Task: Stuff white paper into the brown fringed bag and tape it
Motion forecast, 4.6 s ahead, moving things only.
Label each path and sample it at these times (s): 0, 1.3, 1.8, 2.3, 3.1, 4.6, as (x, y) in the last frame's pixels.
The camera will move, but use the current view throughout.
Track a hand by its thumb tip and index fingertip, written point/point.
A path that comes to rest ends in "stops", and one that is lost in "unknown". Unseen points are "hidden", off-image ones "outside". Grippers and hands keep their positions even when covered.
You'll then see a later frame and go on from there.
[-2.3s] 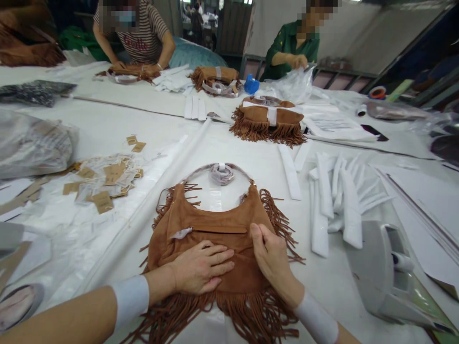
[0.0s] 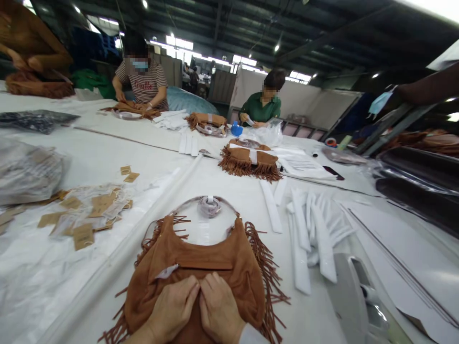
white folded paper strip: (271, 205) (267, 196) (272, 242) (198, 283) (182, 293) (201, 298)
right hand: (205, 295)/(198, 294) (272, 211)/(276, 206) (272, 240)/(271, 232) (231, 287)/(226, 279) (216, 293)/(210, 290) (240, 297)/(239, 304)

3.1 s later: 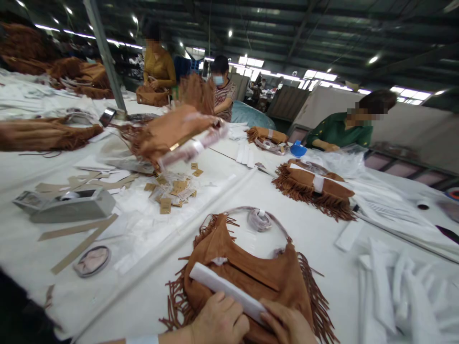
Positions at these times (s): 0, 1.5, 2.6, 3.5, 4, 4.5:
brown fringed bag: (246, 285) (244, 296) (243, 295) (242, 284) (247, 276) (245, 278)
white folded paper strip: (229, 291) (245, 307) (245, 304) (243, 291) (246, 285) (246, 286)
left hand: (247, 333)/(238, 324) (243, 317)/(242, 314) (238, 297)/(233, 302) (231, 301)/(248, 303) (232, 328)/(250, 299) (226, 323)/(249, 299)
right hand: (263, 310)/(254, 305) (289, 331)/(285, 338) (253, 306)/(251, 314) (251, 286)/(249, 288) (242, 302)/(246, 286) outside/(248, 321)

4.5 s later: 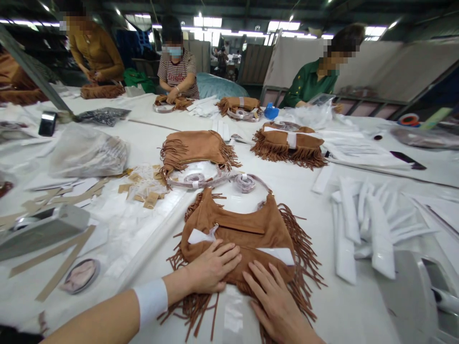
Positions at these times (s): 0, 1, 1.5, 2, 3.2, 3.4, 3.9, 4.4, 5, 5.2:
translucent paper band: (233, 313) (234, 325) (231, 332) (233, 316) (238, 187) (239, 183) (228, 227) (234, 240) stops
left hand: (227, 282)/(243, 257) (224, 283)/(241, 257) (226, 284)/(242, 257) (226, 284)/(243, 257) (234, 264)/(243, 255) (234, 270)/(244, 255) (233, 284)/(245, 257) (227, 288)/(242, 260) stops
right hand: (259, 296)/(244, 275) (250, 317)/(235, 289) (243, 331)/(227, 316) (252, 320)/(234, 302) (241, 174)/(243, 176) (243, 167)/(243, 170) (242, 238)/(238, 238) (246, 270)/(237, 264) (244, 282)/(235, 276) (250, 232)/(245, 233)

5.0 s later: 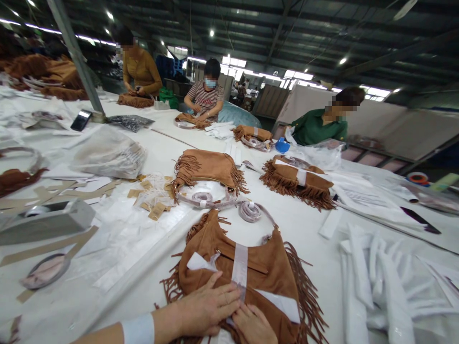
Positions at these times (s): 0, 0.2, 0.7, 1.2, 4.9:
translucent paper band: (240, 272) (239, 277) (238, 284) (238, 284) (237, 296)
left hand: (221, 333)/(242, 302) (223, 334)/(242, 303) (225, 326)/(239, 305) (225, 329)/(240, 309) (230, 331)/(237, 318)
right hand: (239, 329)/(230, 320) (253, 270)/(246, 269) (239, 240)/(235, 232) (246, 234)/(243, 226) unknown

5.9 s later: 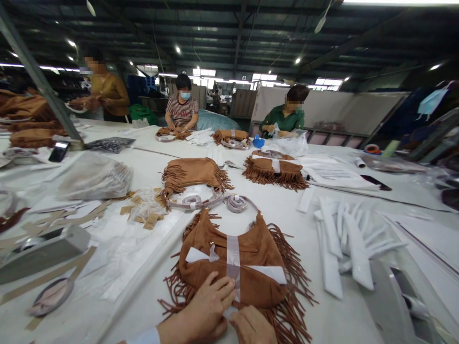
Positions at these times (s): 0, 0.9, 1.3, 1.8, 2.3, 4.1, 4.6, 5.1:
translucent paper band: (233, 272) (234, 260) (235, 259) (234, 252) (234, 252) hidden hidden (233, 255)
left hand: (227, 317)/(238, 292) (229, 285)/(229, 257) (228, 280)/(230, 255) (246, 298)/(243, 278) (238, 304)/(239, 274) unknown
right hand: (240, 315)/(230, 319) (240, 260)/(235, 267) (240, 262)/(235, 267) (237, 262)/(234, 266) (238, 256)/(234, 260) outside outside unknown

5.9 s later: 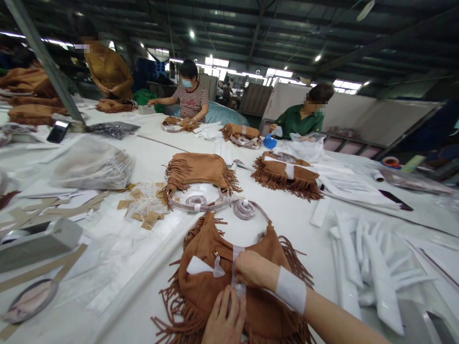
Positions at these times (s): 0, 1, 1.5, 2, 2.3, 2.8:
brown fringed bag: (235, 277) (238, 277) (238, 275) (242, 257) (242, 257) (240, 263)
translucent paper band: (238, 272) (239, 263) (241, 267) (247, 260) stops
left hand: (248, 337)/(244, 295) (238, 310)/(241, 295) unknown
right hand: (240, 276)/(242, 276) (240, 286)/(232, 271) (233, 293)/(234, 264) (254, 244)/(249, 249) (251, 252)/(247, 252) (250, 247)/(246, 249)

